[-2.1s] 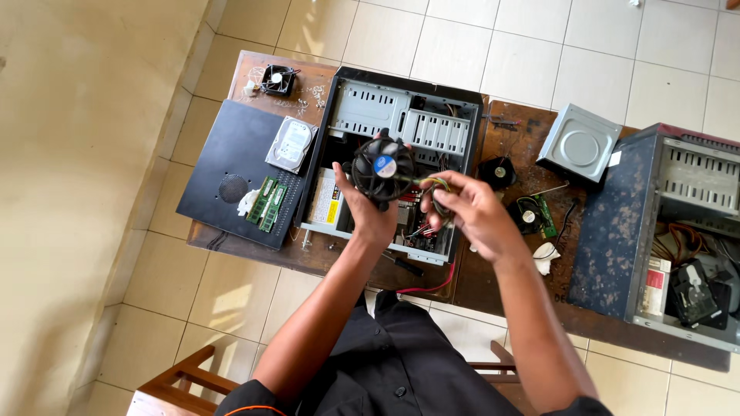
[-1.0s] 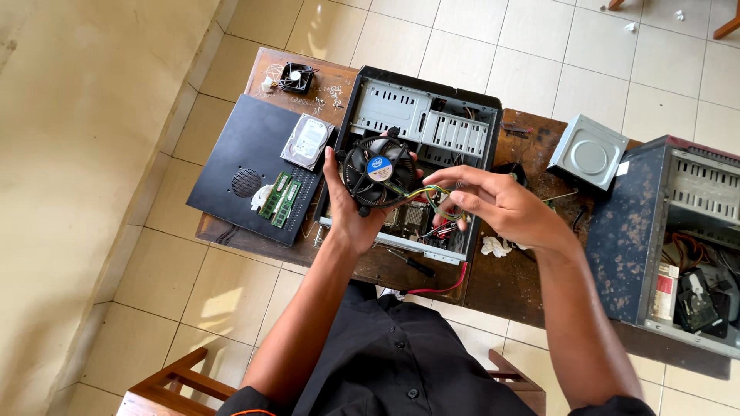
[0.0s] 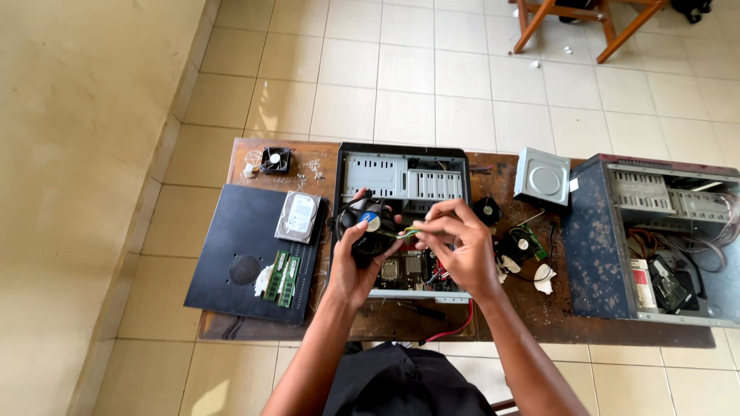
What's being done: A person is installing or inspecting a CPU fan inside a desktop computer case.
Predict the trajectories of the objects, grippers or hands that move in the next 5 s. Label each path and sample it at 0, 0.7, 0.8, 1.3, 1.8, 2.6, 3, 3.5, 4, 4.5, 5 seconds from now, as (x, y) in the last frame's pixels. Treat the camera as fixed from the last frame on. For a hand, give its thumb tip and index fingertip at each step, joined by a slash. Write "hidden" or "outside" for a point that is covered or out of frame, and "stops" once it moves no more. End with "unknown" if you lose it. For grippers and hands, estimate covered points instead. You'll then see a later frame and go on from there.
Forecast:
black Intel CPU cooler fan with cable: (367, 228) (378, 220) (381, 218) (385, 214) (380, 212) (392, 203) (388, 205) (414, 217) (408, 216) (417, 207) (414, 218)
left hand: (366, 219)/(368, 196) (380, 210)/(382, 192) (388, 211)/(388, 192) (397, 211)/(389, 180) (389, 206)/(380, 178) (385, 196)/(384, 177) (387, 195)/(392, 190) (409, 211)/(413, 194) (398, 213)/(383, 195) (426, 206)/(415, 204) (432, 212)/(424, 205)
right hand: (419, 231)/(417, 229) (445, 237)/(445, 252) (441, 238)/(439, 255) (444, 244)/(435, 256) (442, 245)/(436, 251) (480, 226)/(468, 234) (474, 223)/(467, 235) (495, 184)/(484, 189) (465, 184)/(459, 187) (450, 169)/(436, 171) (433, 194)/(434, 200)

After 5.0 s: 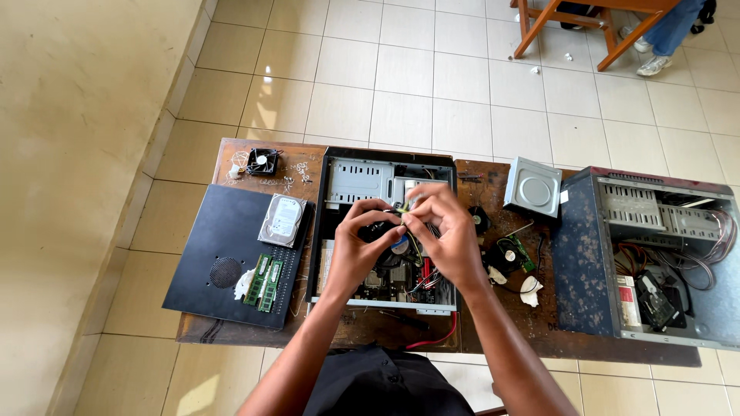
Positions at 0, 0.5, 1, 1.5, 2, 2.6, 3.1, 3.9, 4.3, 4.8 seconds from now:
black Intel CPU cooler fan with cable: (387, 235) (386, 240) (381, 246) (384, 250) (386, 247) (389, 248) (391, 246) (402, 244) (400, 236) (403, 233)
left hand: (406, 229)/(399, 220) (398, 235)/(395, 229) (392, 238)/(390, 235) (394, 240)/(393, 240) (396, 239)/(394, 235) (400, 240)/(396, 237) (397, 235)/(394, 232) (427, 242)/(415, 235) (421, 235)/(415, 227) (422, 231)/(419, 225)
right hand: (407, 211)/(409, 217) (427, 207)/(425, 214) (415, 211)/(420, 209) (399, 239)/(397, 237) (401, 239)/(401, 239) (415, 241)/(419, 240) (423, 234)/(427, 244) (431, 207)/(436, 217) (442, 201)/(444, 209) (466, 199)/(461, 208)

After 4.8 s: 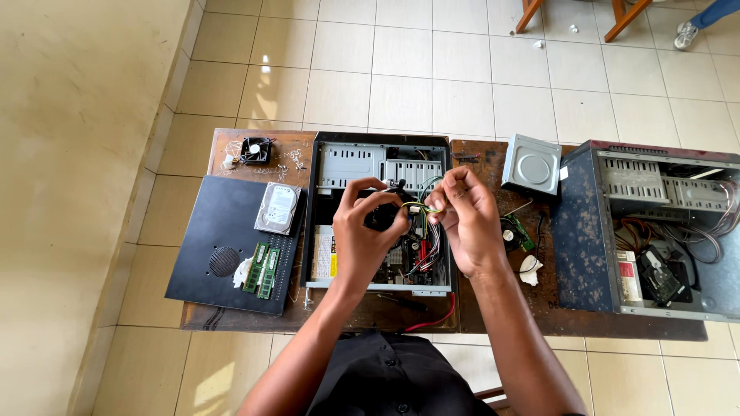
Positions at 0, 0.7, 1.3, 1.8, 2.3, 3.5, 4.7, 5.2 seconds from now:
black Intel CPU cooler fan with cable: (385, 214) (386, 215) (386, 216) (386, 215) (404, 231) (408, 221) (418, 235) (408, 240)
left hand: (404, 211)/(400, 205) (404, 210)/(399, 208) (400, 206)/(396, 207) (402, 208)/(396, 209) (421, 219)/(412, 220) (422, 203)/(420, 196) (426, 220)/(422, 220) (400, 216)/(402, 224)
right hand: (448, 177)/(444, 186) (415, 212)/(420, 200) (422, 206)/(422, 202) (435, 202)/(435, 212) (427, 197)/(438, 208) (442, 195)/(439, 189) (455, 208)/(440, 208) (506, 178)/(496, 180)

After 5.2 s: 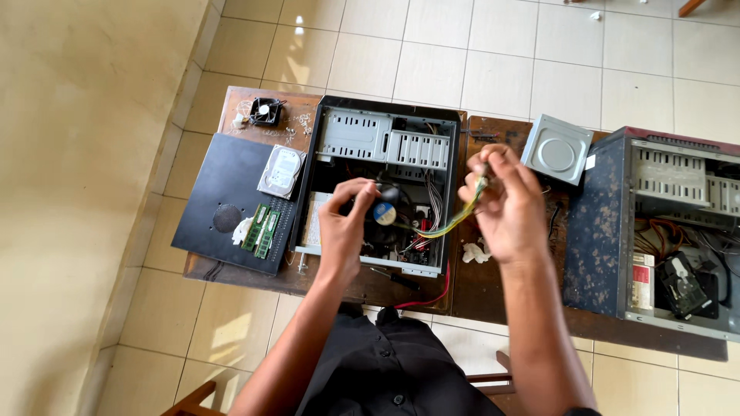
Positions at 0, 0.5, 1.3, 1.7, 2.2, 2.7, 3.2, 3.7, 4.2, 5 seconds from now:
black Intel CPU cooler fan with cable: (383, 213) (323, 180) (299, 176) (294, 186) (306, 201) (338, 226) (359, 226) (361, 235) (373, 232) (339, 228)
left hand: (377, 187)/(381, 196) (288, 158)/(302, 163) (276, 160)/(301, 158) (282, 164)/(311, 162) (298, 178)/(325, 149) (333, 252)/(350, 162) (357, 243)/(355, 170) (374, 252)/(332, 161) (377, 233)/(365, 193) (378, 258)/(349, 200)
right hand: (496, 155)/(486, 158) (460, 218)/(455, 222) (384, 211)/(379, 220) (383, 174)/(391, 180) (348, 156)/(353, 151) (368, 196)/(377, 183) (316, 180)/(315, 175) (337, 163)/(338, 156) (318, 213)/(320, 209) (328, 178)/(334, 162)

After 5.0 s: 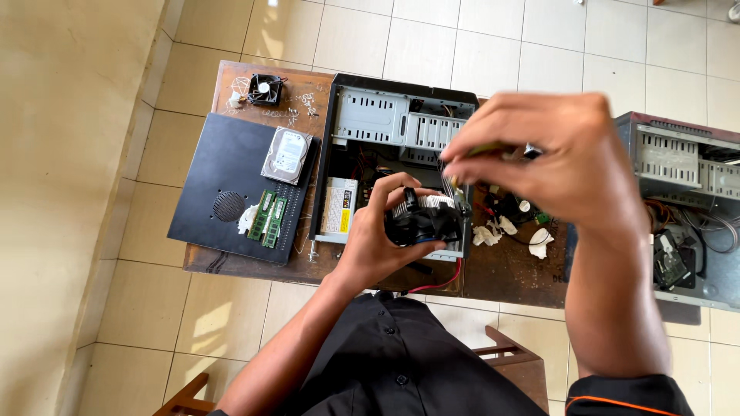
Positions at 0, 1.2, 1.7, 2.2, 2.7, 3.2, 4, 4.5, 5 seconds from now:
black Intel CPU cooler fan with cable: (422, 221) (431, 220) (448, 220) (456, 227) (456, 225) (459, 229) (457, 235) (460, 233) (449, 216)
left hand: (444, 249)/(416, 190) (427, 188)/(436, 191) (449, 196)/(452, 197) (451, 214)/(456, 212) (458, 221)/(448, 226) (458, 217)/(440, 234) (459, 221)/(440, 241) (459, 212)/(442, 234) (429, 181)/(422, 194)
right hand: (439, 170)/(444, 152) (439, 212)/(442, 202) (466, 206)/(465, 211) (462, 218)/(480, 225) (465, 219)/(488, 229) (467, 217)/(487, 231) (469, 223)/(490, 238) (471, 213)/(490, 227) (503, 198)/(480, 193)

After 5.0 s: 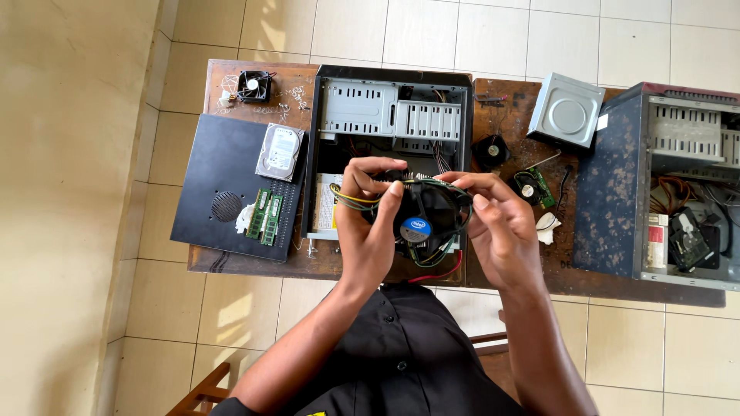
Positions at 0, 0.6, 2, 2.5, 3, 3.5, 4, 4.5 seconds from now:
black Intel CPU cooler fan with cable: (421, 216) (419, 210) (435, 151) (430, 179) (373, 185) (373, 189) (379, 199) (375, 213)
left hand: (396, 180)/(390, 195) (386, 170)/(381, 184) (350, 170)/(363, 152) (331, 193)/(357, 210) (359, 178)/(355, 164) (364, 194)/(347, 183) (367, 212)/(350, 188) (367, 237)/(370, 190)
right hand: (478, 193)/(456, 189) (468, 193)/(453, 176) (423, 188)/(464, 118) (447, 211)/(422, 124) (407, 176)/(396, 126) (400, 189)/(394, 174) (382, 196)/(372, 173) (378, 205)/(364, 169)

